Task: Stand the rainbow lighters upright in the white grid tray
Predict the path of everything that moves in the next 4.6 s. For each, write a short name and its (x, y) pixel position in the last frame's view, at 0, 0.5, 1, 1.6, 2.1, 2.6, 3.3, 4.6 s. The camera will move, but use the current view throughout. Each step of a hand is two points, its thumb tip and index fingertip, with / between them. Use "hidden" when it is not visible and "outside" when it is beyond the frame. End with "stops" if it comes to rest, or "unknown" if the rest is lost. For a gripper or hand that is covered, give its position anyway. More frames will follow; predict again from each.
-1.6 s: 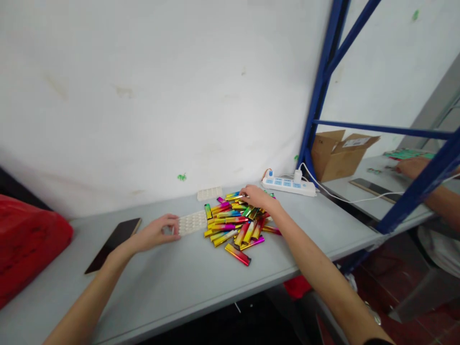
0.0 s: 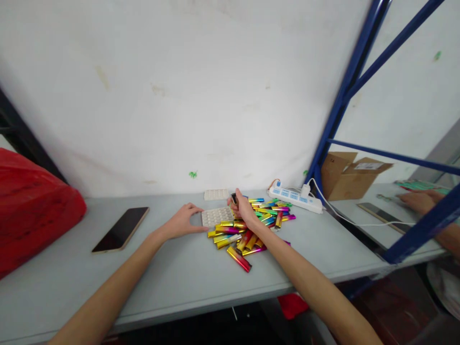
dark gold lighter: (234, 199) (214, 209) (204, 207) stops
blue and gold lighter: hidden hidden hidden hidden hidden (245, 191) (235, 202) (232, 206)
right hand: (234, 190)/(229, 204) (210, 203)/(214, 206) (201, 207)/(205, 209) (236, 195)/(236, 194) (242, 203)/(241, 199) (241, 191)/(240, 188) (232, 190)/(234, 208) (222, 203)/(229, 213)

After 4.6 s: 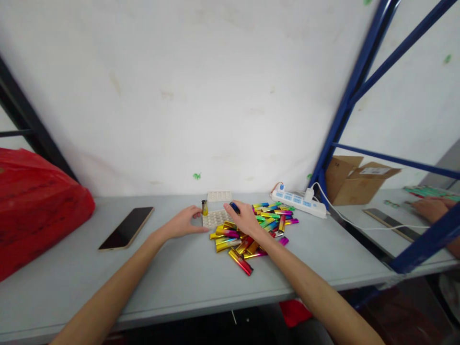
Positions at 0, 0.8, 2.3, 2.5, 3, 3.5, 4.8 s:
blue and gold lighter: (235, 208) (209, 209) (203, 208) stops
pink and gold lighter: hidden hidden (220, 203) (218, 206) (228, 205) (229, 208) (220, 212)
right hand: (225, 205)/(232, 215) (207, 211)/(209, 210) (224, 195)/(223, 199) (225, 198)/(222, 200) (227, 196)/(222, 201) (219, 206)/(229, 217) (213, 212)/(215, 216)

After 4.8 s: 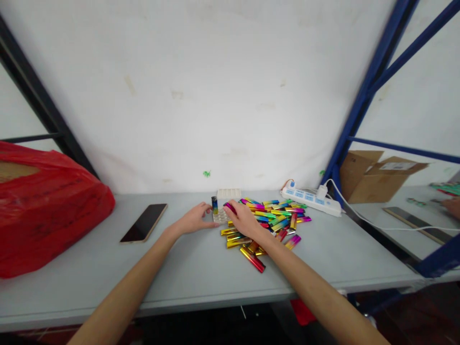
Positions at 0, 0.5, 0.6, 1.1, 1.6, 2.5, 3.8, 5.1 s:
pink and gold lighter: (230, 208) (221, 209) (219, 209) (216, 206) stops
red and gold lighter: (253, 259) (253, 259) (253, 259) (253, 259) (253, 259) (255, 262) (235, 195) (224, 206)
right hand: (224, 208)/(226, 213) (218, 212)/(220, 209) (218, 213)/(220, 210) (215, 209)/(218, 206) (219, 209)/(220, 211) (237, 249)/(240, 249) (233, 189)/(230, 192) (218, 209)/(221, 212)

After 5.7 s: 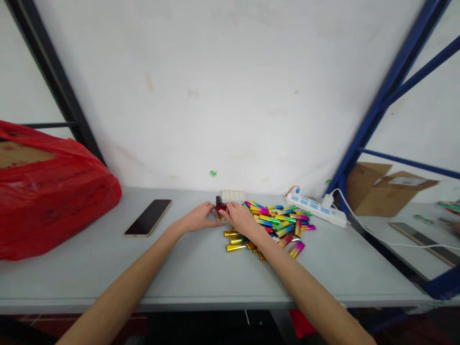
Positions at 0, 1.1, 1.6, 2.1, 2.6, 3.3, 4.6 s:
white grid tray: (225, 218) (231, 216) (234, 217) (233, 218) (234, 217) (230, 220) (235, 217)
magenta and gold lighter: hidden (259, 194) (248, 196) (250, 204) (249, 206) (236, 211) (220, 216)
right hand: (221, 212)/(226, 211) (254, 194)/(254, 194) (250, 196)/(251, 194) (250, 191)/(247, 206) (248, 196)/(248, 210) (228, 209)/(231, 214) (253, 207)/(253, 209)

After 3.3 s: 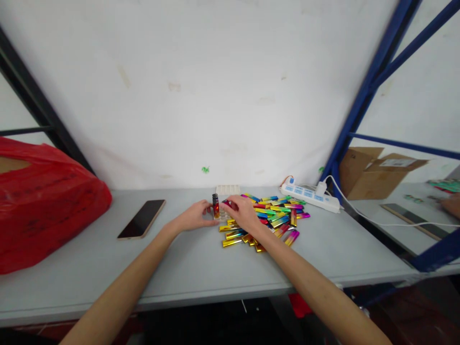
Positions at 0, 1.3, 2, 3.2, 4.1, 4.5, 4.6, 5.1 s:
magenta and gold lighter: (229, 205) (214, 211) stops
magenta and gold lighter: hidden hidden hidden (242, 194) (230, 197) (228, 198) (228, 198) (220, 202)
right hand: (221, 205)/(225, 209) (248, 200)/(248, 202) unknown

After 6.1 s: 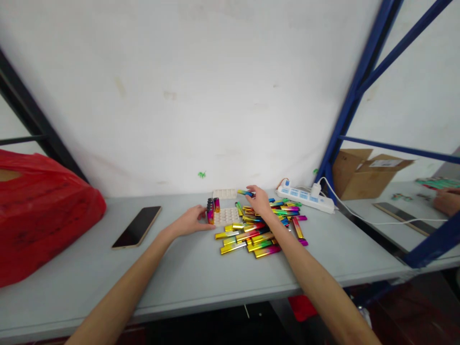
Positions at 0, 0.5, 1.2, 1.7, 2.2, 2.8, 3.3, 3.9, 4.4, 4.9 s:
blue and gold lighter: (247, 194) (238, 194) (238, 199) (225, 205) (219, 206) stops
green and gold lighter: hidden hidden hidden hidden hidden (239, 212) (237, 214) (236, 197) (235, 201) (234, 205)
right hand: (247, 196)/(246, 189) (236, 190)/(234, 192) (231, 197)/(234, 205) (222, 206)/(227, 211) (218, 208)/(221, 208) (233, 223)/(233, 222) (236, 219)/(234, 219) (237, 200)/(234, 195) unknown

